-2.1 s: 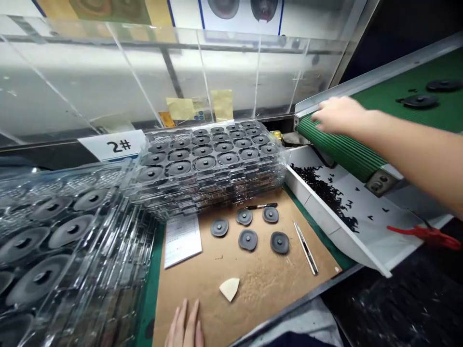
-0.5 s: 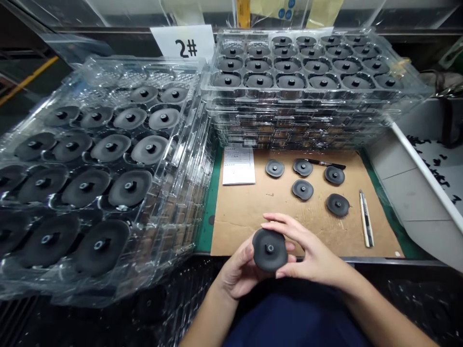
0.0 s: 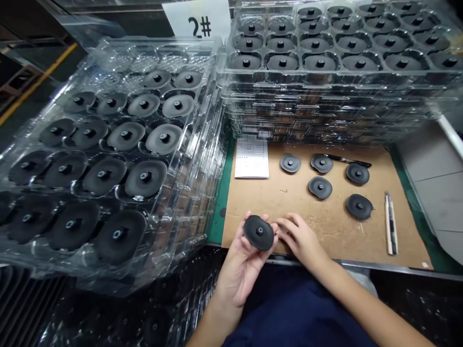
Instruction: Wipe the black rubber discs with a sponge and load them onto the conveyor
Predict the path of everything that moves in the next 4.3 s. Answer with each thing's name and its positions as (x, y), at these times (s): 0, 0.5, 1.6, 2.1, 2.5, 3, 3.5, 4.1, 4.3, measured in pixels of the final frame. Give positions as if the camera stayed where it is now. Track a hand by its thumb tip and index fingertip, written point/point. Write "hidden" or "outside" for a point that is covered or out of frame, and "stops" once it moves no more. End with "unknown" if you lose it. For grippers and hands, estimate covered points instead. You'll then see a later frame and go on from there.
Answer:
black rubber disc: (259, 232) (279, 228) (325, 256) (324, 250) (312, 246) (317, 253) (300, 239) (292, 240) (300, 240)
cream wedge sponge: (276, 227) (276, 230) (330, 226) (342, 232) (329, 252) (334, 237) (316, 237) (314, 260) (313, 257)
left hand: (247, 236)/(250, 215) (276, 237)/(271, 211) (324, 256)/(319, 230) (313, 254)/(318, 224) (324, 261)/(306, 221) (313, 267)/(303, 223) (293, 248)/(295, 218) (306, 254)/(289, 218) (316, 263)/(295, 221)
right hand: (280, 231)/(274, 224) (297, 246)/(282, 229) (346, 231)/(326, 223) (342, 238)/(330, 225) (335, 267)/(314, 253) (356, 256)/(342, 240) (317, 244)/(311, 230) (312, 254)/(297, 253) (326, 255)/(311, 242)

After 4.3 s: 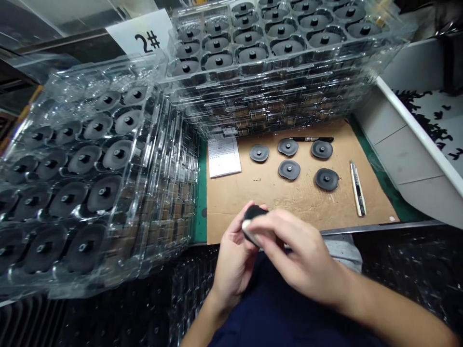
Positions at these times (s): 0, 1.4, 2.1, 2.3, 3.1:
black rubber disc: (253, 220) (264, 229) hidden hidden (262, 227)
cream wedge sponge: (250, 231) (256, 196) hidden hidden (260, 199)
right hand: (265, 227)/(250, 219) (270, 203)/(257, 203) (269, 229)/(246, 229) (258, 235)/(240, 233) (273, 206)/(259, 205)

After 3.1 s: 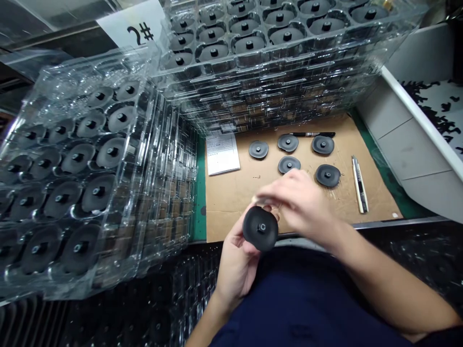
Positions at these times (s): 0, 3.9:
left hand: (255, 245)/(256, 207) (245, 233)/(259, 212)
right hand: (271, 207)/(257, 205) (267, 226)/(251, 227)

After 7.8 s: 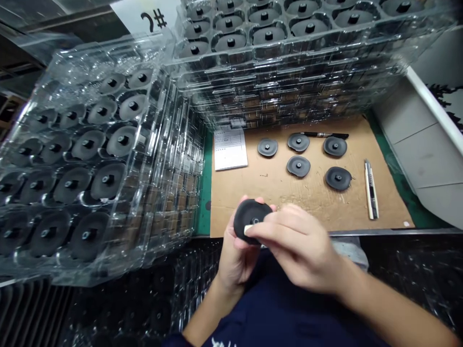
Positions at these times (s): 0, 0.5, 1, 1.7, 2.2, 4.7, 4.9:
black rubber disc: (252, 221) (242, 229) (267, 232) (284, 250) (287, 232) (85, 90) (85, 90)
cream wedge sponge: (250, 230) (264, 211) (264, 207) stops
left hand: (247, 237)/(245, 203) (214, 238)/(233, 208) (275, 253)/(244, 214) (300, 281)/(266, 207) (306, 262)/(281, 203) (244, 198)/(238, 185) (245, 199)/(240, 185)
right hand: (281, 238)/(262, 236) (270, 211)/(262, 205) (296, 225)/(289, 218) (300, 265)/(298, 254) (308, 249)/(294, 231) unknown

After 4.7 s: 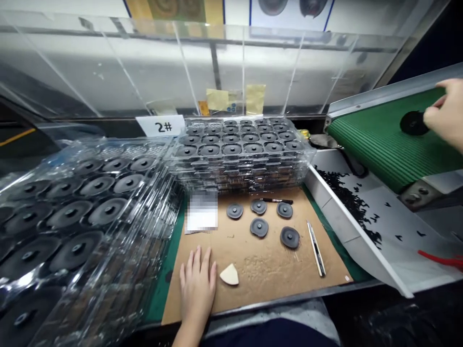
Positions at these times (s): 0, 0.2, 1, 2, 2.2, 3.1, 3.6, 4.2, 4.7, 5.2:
black rubber disc: (414, 122) (386, 139) (240, 276) (222, 277) (208, 282) (201, 288) (209, 298) (213, 304) (211, 298) (198, 286)
left hand: (212, 265)/(209, 250) (213, 266)/(210, 250) (232, 249)/(249, 240) (218, 305)/(210, 278) unknown

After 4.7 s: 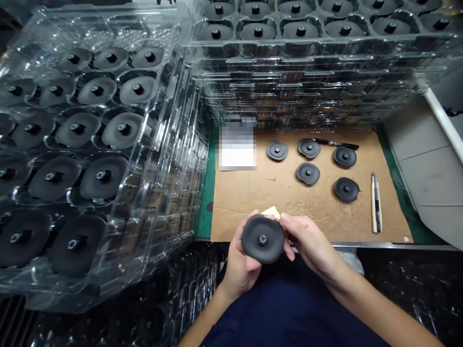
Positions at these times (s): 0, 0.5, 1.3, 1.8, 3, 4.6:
black rubber disc: (263, 239) (244, 224) (262, 233) (265, 239) (273, 229) (310, 253)
cream wedge sponge: (271, 212) (272, 216) (269, 211) (287, 231) (314, 216) (307, 211)
left hand: (254, 271)/(253, 216) (233, 245)/(240, 206) (257, 266)/(253, 215) (259, 265)/(254, 215) (267, 244)/(263, 207) (309, 266)/(304, 222)
right hand: (279, 213)/(287, 253) (274, 220)/(271, 208) (286, 226)/(273, 218) (296, 232)/(282, 224) (315, 221)/(305, 206) (329, 220)/(307, 212)

